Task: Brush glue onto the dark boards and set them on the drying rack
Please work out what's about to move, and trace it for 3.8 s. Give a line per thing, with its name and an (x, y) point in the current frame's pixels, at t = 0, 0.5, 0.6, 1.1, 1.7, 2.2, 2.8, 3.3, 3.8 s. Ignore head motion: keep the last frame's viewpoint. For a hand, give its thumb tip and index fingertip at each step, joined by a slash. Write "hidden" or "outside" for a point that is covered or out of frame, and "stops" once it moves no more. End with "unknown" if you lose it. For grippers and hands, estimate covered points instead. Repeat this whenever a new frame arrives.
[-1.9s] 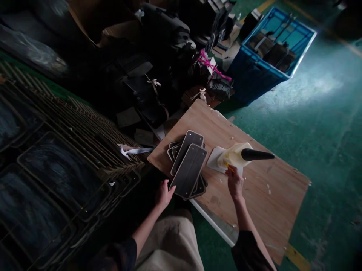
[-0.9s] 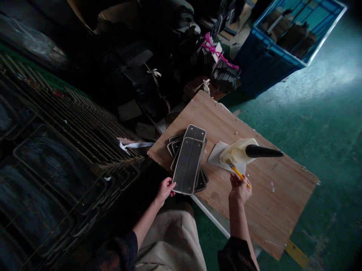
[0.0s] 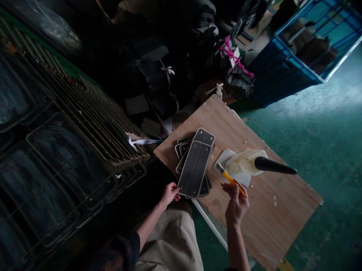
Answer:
yellow-handled glue brush: (229, 178) (209, 165) (204, 176) (197, 173) (188, 192) (201, 152) (191, 176) (205, 165) (193, 201)
right hand: (236, 187)/(235, 182) (210, 172)/(209, 167) (207, 184)/(205, 179) (204, 177)/(201, 174) (192, 199)/(189, 194) (205, 157)/(202, 153) (198, 178)/(194, 175) (207, 174)/(204, 169) (197, 211)/(192, 206)

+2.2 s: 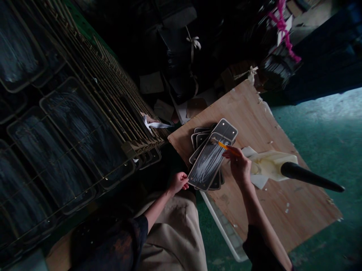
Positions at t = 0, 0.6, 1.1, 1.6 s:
yellow-handled glue brush: (225, 148) (209, 171) (225, 161) (207, 197)
right hand: (230, 153)/(227, 148) (217, 175)/(213, 171) (227, 172)/(224, 166) (211, 207)/(206, 201)

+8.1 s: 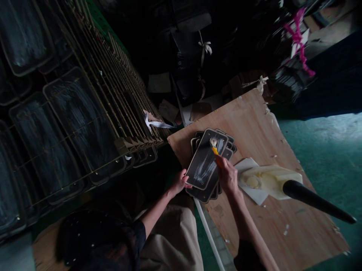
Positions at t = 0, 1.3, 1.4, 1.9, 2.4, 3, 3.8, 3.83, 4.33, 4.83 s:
yellow-handled glue brush: (216, 152) (218, 146) (220, 141) (218, 153) (227, 146) (213, 182) (205, 198) (207, 197) (211, 198) (221, 168)
left hand: (191, 177)/(190, 175) (191, 178)/(189, 178) (191, 179)/(190, 178) (191, 179)/(191, 175) (192, 178)/(190, 173) (192, 180)/(191, 177) (192, 181)/(191, 179) (192, 181)/(191, 179) (192, 184)/(190, 180) (193, 184)/(191, 179)
right hand: (217, 164)/(213, 158) (226, 149)/(223, 145) (226, 147)/(224, 142) (224, 161)/(221, 155) (230, 156)/(228, 151) (220, 192)/(217, 185) (209, 209)/(207, 201) (211, 209)/(210, 202) (215, 211)/(214, 204) (222, 179)/(220, 172)

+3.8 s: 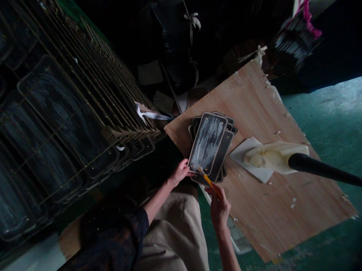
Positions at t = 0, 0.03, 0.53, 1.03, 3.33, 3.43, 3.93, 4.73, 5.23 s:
yellow-handled glue brush: (208, 181) (211, 180) (214, 180) (222, 149) (220, 197) (232, 196) (276, 184) (266, 185) (271, 184)
dark rounded board with pale edge: (208, 144) (207, 144) (207, 145) (207, 145) (35, 159) stops
left hand: (193, 167)/(193, 165) (193, 167)/(193, 165) (194, 169)/(191, 166) (195, 169)/(192, 165) outside/(5, 217) outside (184, 185)/(180, 181) (195, 172)/(191, 175) (199, 174)/(192, 175)
right hand: (213, 191)/(211, 184) (215, 190)/(213, 184) (219, 192)/(218, 186) (223, 160)/(221, 153) (215, 193)/(211, 192) (228, 202)/(224, 193) (276, 185)/(273, 178) (265, 189)/(263, 183) (279, 188)/(277, 187)

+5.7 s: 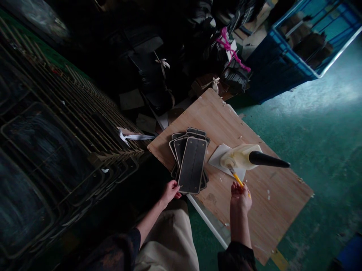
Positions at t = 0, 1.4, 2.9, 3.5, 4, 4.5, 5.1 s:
yellow-handled glue brush: (238, 179) (187, 178) (190, 149) (198, 147) (196, 161) (184, 191) (193, 195)
right hand: (245, 184)/(244, 185) (192, 179)/(189, 179) (192, 156)/(190, 152) (201, 152)/(200, 149) (200, 170)/(196, 166) (190, 199)/(185, 194) (199, 202)/(197, 197)

